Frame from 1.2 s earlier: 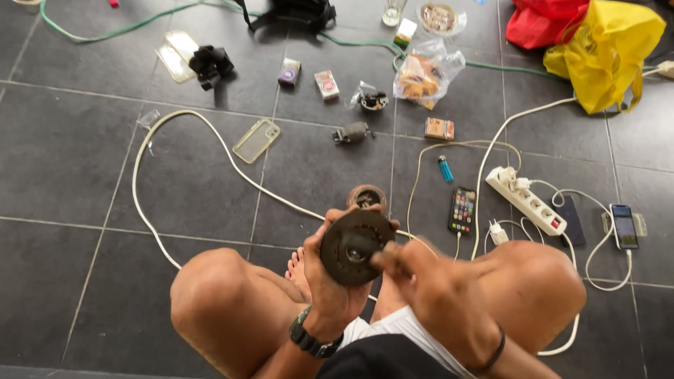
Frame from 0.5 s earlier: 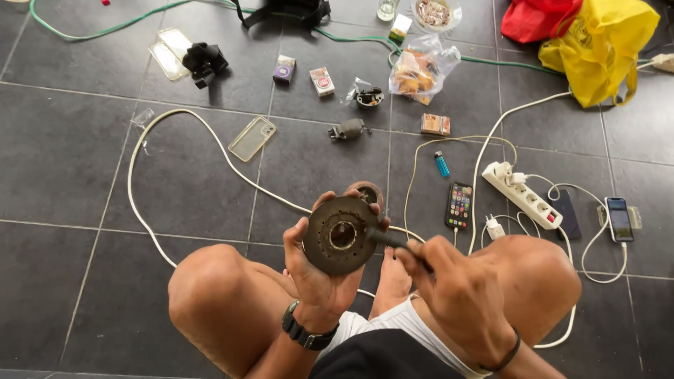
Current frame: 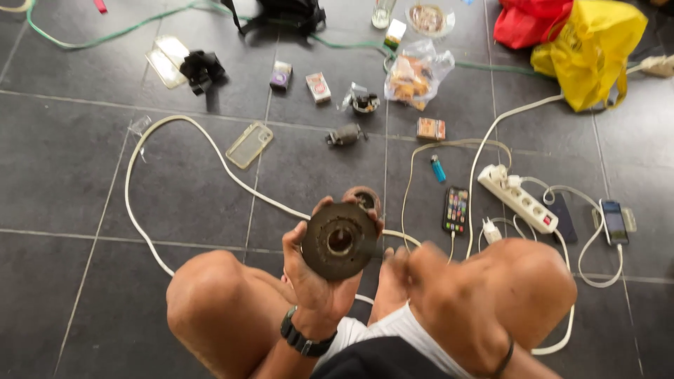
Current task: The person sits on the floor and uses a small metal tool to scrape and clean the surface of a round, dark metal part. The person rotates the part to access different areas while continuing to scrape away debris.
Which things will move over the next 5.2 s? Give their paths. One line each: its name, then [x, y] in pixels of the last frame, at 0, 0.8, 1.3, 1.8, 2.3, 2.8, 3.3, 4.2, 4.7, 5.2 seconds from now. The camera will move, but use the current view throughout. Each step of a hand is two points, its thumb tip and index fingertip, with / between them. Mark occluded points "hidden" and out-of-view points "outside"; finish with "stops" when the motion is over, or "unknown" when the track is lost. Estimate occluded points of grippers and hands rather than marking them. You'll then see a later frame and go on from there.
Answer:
round dark metal disc: [339, 241] [344, 244] [346, 245] [345, 240] [344, 244] [352, 249] [371, 263] [364, 249] stops
small black brush tool: hidden hidden [383, 246] [388, 240] [377, 254] [368, 253] [414, 238] [385, 230] [373, 240] [356, 262]
left hand: [302, 222]/[329, 203] [307, 223]/[337, 206] [309, 222]/[340, 206] [307, 218]/[339, 201] [306, 223]/[337, 205] [316, 230]/[352, 208] [320, 237]/[371, 198] [351, 226]/[373, 211] [348, 226]/[375, 214] [346, 228]/[378, 215]
right hand: [396, 253]/[413, 284] [398, 276]/[392, 279] [398, 264]/[424, 269] [400, 259]/[426, 268] [394, 267]/[419, 287] [373, 264]/[390, 260] [398, 243]/[397, 233] [399, 253]/[397, 232] [396, 267]/[386, 242] [377, 284]/[371, 253]

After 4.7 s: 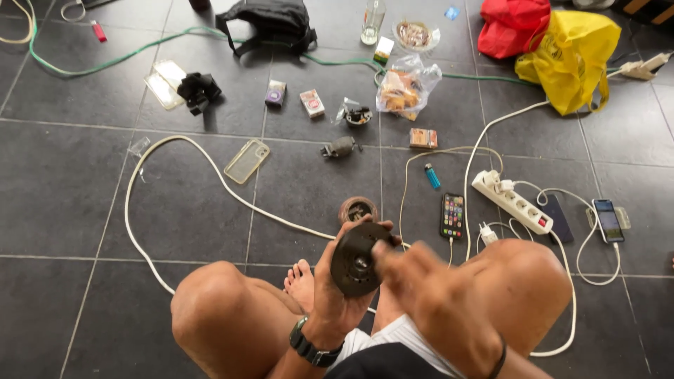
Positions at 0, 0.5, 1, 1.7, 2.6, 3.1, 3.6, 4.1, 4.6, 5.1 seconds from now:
small black brush tool: [369, 246] [353, 268] [343, 271] [345, 271] [361, 256] [349, 269] [347, 269] [342, 274] [337, 281] [336, 281]
right hand: [392, 272]/[381, 247] [375, 289]/[367, 258] [365, 290]/[356, 267] [368, 291]/[359, 267] [387, 276]/[371, 247] [382, 286]/[365, 256] [373, 285]/[363, 258] [368, 292]/[354, 272] [365, 299]/[350, 277] [364, 300]/[349, 278]

